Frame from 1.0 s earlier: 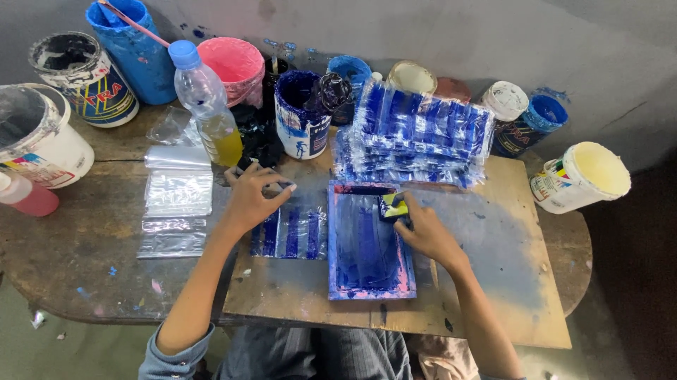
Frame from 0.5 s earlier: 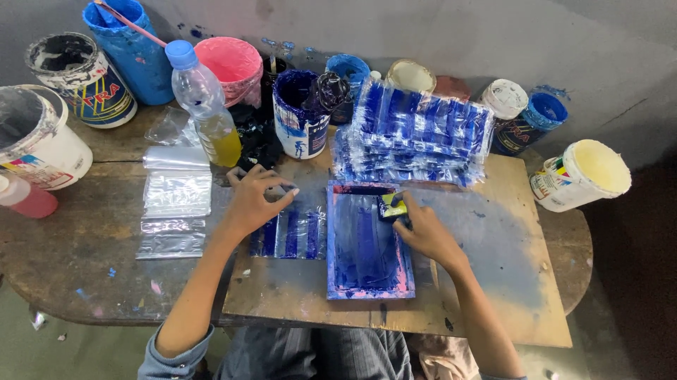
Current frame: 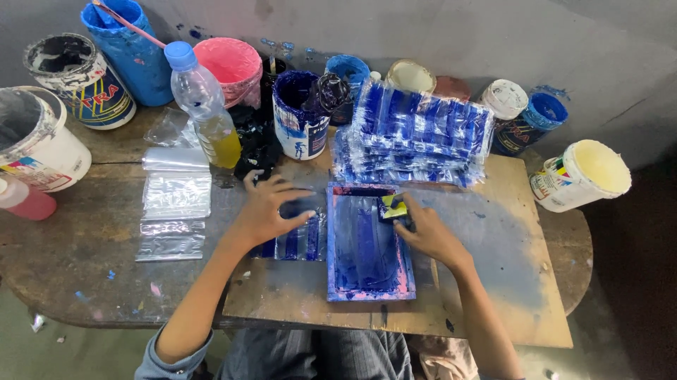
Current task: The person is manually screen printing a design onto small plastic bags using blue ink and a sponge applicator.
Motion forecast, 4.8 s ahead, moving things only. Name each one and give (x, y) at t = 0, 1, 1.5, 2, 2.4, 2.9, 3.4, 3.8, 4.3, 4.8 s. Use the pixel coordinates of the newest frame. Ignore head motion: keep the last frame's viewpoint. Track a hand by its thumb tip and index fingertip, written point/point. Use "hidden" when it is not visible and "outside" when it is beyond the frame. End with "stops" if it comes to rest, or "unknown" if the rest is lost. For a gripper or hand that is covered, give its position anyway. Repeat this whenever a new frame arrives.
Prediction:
yellow ink-stained sponge applicator: (392, 207) (379, 193) (371, 215) (367, 253) (374, 272) (415, 198) (399, 205) stops
left hand: (312, 212)/(312, 199) (328, 238)/(327, 206) (331, 248)/(327, 208) (330, 246)/(327, 208) (328, 254)/(329, 204) (312, 209)/(306, 190) (268, 197)/(261, 197) (280, 204)/(272, 202) (293, 212)/(284, 190) (290, 212)/(282, 183)
right hand: (392, 230)/(399, 204) (390, 195)/(380, 189) (381, 225)/(378, 219) (383, 260)/(375, 257) (392, 271)/(378, 268) (421, 204)/(421, 191) (405, 208)/(408, 188) (397, 212)/(402, 190) (393, 230)/(398, 194) (399, 233)/(397, 203)

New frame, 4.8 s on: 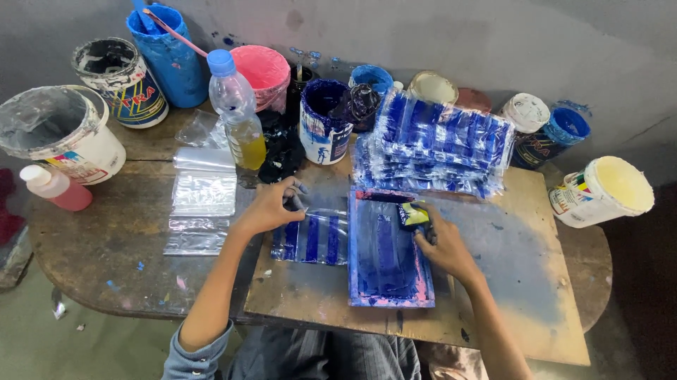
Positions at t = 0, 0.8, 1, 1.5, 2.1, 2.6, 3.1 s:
yellow ink-stained sponge applicator: (413, 214) (416, 214) (418, 213) (486, 195) (452, 202) (425, 215) (425, 215)
blue screen printing frame: (389, 248) (392, 246) (399, 247) (452, 219) (421, 230) (396, 248) (395, 248)
left hand: (311, 214)/(304, 186) (305, 215)/(304, 187) (303, 213)/(298, 187) (302, 208)/(302, 204) (297, 186)/(296, 183) (296, 179)/(294, 176) (298, 185)/(294, 179)
right hand: (417, 240)/(415, 210) (419, 234)/(423, 202) (423, 232)/(428, 202) (489, 212)/(496, 181) (452, 220)/(455, 189) (421, 232)/(429, 203) (423, 231)/(426, 205)

